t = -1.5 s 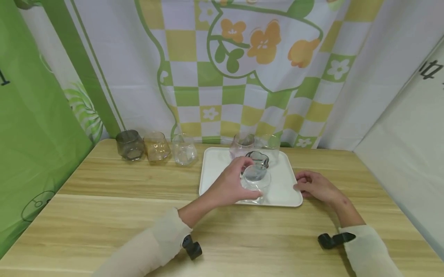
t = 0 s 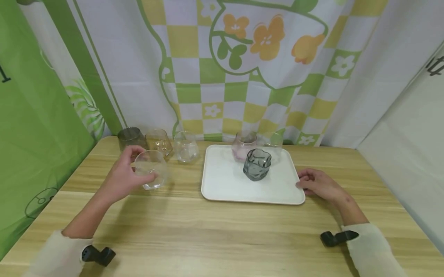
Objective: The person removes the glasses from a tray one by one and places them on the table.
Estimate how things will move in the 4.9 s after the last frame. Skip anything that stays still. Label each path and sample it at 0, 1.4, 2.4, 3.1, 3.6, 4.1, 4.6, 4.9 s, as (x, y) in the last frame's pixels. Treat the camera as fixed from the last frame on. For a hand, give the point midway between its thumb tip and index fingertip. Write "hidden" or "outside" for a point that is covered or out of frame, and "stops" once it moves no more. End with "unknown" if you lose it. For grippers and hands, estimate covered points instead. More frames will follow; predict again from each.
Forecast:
wide clear faceted glass: (151, 169) (106, 154) (110, 150) stops
left hand: (154, 163) (108, 144) (110, 140) (118, 130) (156, 135) (204, 149) (235, 150) (239, 143)

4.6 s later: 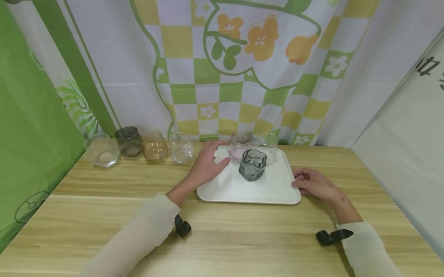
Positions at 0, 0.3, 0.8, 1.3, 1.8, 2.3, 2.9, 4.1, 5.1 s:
pink tinted glass: (240, 146) (240, 146) (240, 146) (241, 145) (241, 145) (240, 145) (239, 146) (222, 157) (172, 168)
left hand: (231, 150) (235, 144) (238, 143) (241, 143) (241, 145) (241, 145) (240, 145) (225, 157) (175, 169)

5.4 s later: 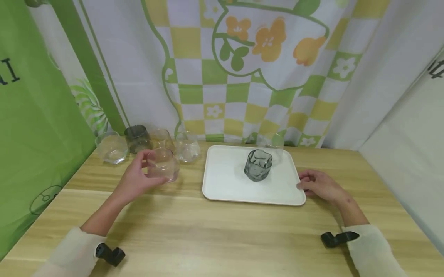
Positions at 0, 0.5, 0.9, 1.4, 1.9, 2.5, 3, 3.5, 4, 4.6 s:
pink tinted glass: (162, 165) (144, 163) (138, 164) (133, 163) stops
left hand: (165, 165) (147, 162) (140, 162) (136, 160) (134, 158) (133, 157) (131, 156) (135, 150) (184, 162) (232, 166)

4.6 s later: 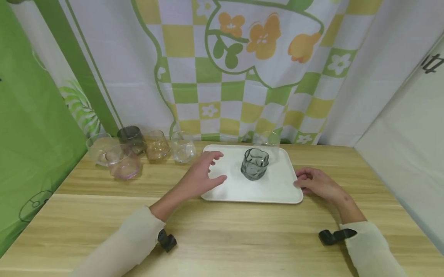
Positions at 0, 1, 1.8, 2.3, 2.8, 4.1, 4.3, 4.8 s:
smoky gray twisted glass: (255, 164) (256, 163) (257, 163) (256, 162) (256, 164) (205, 167) (193, 167) (171, 166)
left hand: (228, 166) (260, 159) (261, 158) (261, 157) (260, 159) (211, 163) (200, 162) (179, 160)

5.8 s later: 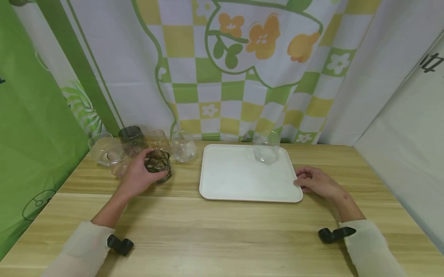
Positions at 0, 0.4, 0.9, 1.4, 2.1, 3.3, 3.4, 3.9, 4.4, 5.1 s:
left hand: (164, 160) (161, 160) (158, 160) (158, 160) (158, 155) (217, 160) (223, 162) (247, 164) (260, 158) (265, 147)

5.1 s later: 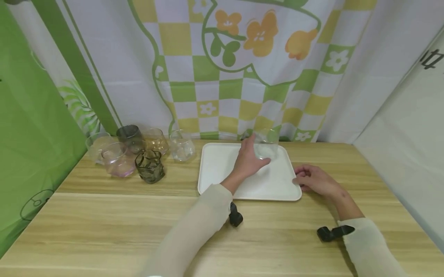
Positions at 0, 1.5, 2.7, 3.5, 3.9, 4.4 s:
tall clear glass: (266, 145) (267, 146) (252, 152) (226, 161) (210, 162) (191, 159)
left hand: (264, 145) (267, 146) (252, 151) (228, 160) (211, 162) (193, 159)

